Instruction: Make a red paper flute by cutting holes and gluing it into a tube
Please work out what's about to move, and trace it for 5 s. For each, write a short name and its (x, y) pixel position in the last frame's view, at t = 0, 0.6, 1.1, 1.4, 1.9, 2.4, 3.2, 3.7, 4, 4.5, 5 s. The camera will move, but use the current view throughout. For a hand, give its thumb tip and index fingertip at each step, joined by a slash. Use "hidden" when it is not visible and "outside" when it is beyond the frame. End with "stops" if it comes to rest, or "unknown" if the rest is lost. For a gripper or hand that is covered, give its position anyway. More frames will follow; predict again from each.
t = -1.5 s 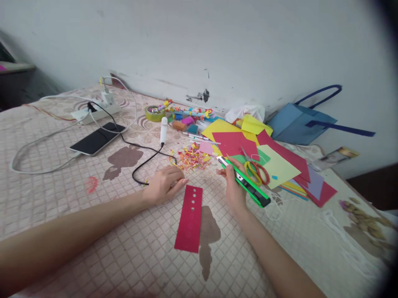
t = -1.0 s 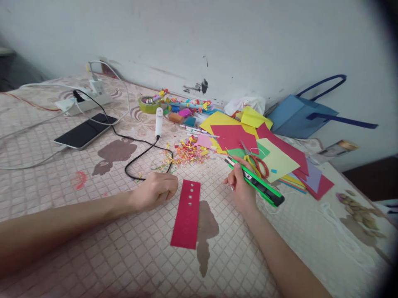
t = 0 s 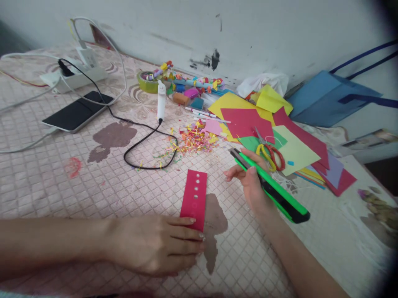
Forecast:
green and black utility knife: (271, 186) (253, 194) (259, 191) (255, 189) (254, 189) (252, 188) (253, 183) (263, 191) (255, 199) (251, 197) (248, 201)
left hand: (186, 267)/(199, 271) (182, 276)/(186, 266) (166, 175)/(170, 173) (161, 165)/(161, 169) (164, 150)/(158, 155) (135, 168)/(139, 164) (172, 188)/(182, 186) (175, 261)/(198, 253) (172, 277)/(192, 255) (171, 268)/(194, 244) (170, 284)/(194, 251)
right hand: (251, 166)/(240, 151) (228, 178)/(219, 165) (235, 171)/(231, 158) (232, 169)/(227, 158) (231, 170)/(224, 161) (229, 170)/(222, 161) (239, 164)/(226, 158) (249, 172)/(227, 162) (219, 186)/(215, 180) (214, 192)/(213, 185) (219, 195)/(208, 187)

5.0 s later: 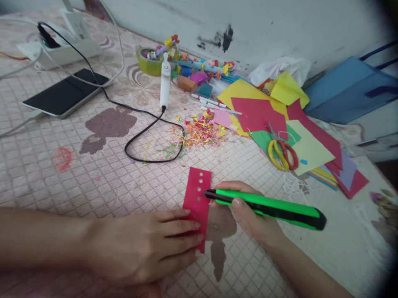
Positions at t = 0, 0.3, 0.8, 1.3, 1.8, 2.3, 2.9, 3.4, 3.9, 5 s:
green and black utility knife: (267, 207) (261, 211) (266, 220) (259, 209) (262, 214) (261, 212) stops
left hand: (175, 295)/(202, 257) (177, 287)/(197, 260) (180, 297)/(201, 260) (179, 291)/(198, 257) (180, 287)/(199, 259) (179, 288)/(199, 258) (180, 286)/(199, 262) (180, 285)/(201, 259) (181, 285)/(200, 260) (182, 226)/(184, 215)
right hand: (231, 198)/(218, 187) (217, 207)/(211, 194) (215, 213)/(206, 207) (211, 209)/(202, 203) (212, 213)/(204, 209) (211, 212)/(203, 210) (212, 213)/(203, 212) (212, 213)/(203, 210) (213, 220)/(202, 212) (215, 223)/(202, 213)

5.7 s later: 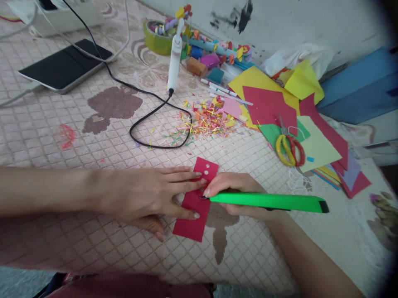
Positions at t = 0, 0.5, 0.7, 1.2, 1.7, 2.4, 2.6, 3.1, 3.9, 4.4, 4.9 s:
green and black utility knife: (266, 201) (266, 202) (265, 201) (266, 202) (267, 202) (268, 206) (269, 206) stops

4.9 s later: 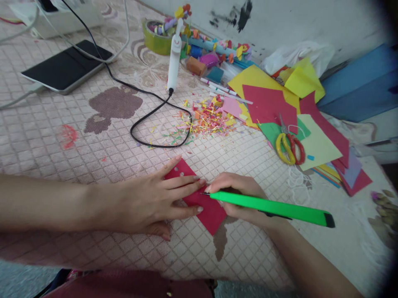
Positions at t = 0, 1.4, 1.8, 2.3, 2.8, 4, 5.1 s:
left hand: (173, 237)/(199, 211) (175, 235)/(198, 210) (175, 237)/(199, 211) (175, 234)/(200, 210) (176, 236)/(198, 207) (175, 233)/(200, 211) (179, 226)/(205, 208)

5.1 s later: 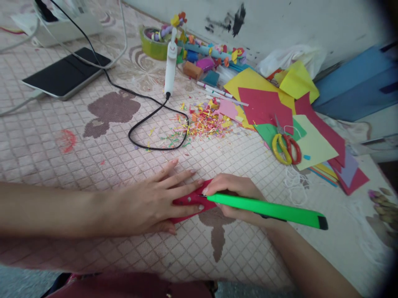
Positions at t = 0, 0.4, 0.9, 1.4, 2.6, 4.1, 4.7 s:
left hand: (177, 228)/(203, 209) (174, 215)/(199, 213) (170, 210)/(199, 212) (177, 225)/(202, 211) (175, 231)/(203, 214) (179, 230)/(202, 210) (176, 232)/(199, 212)

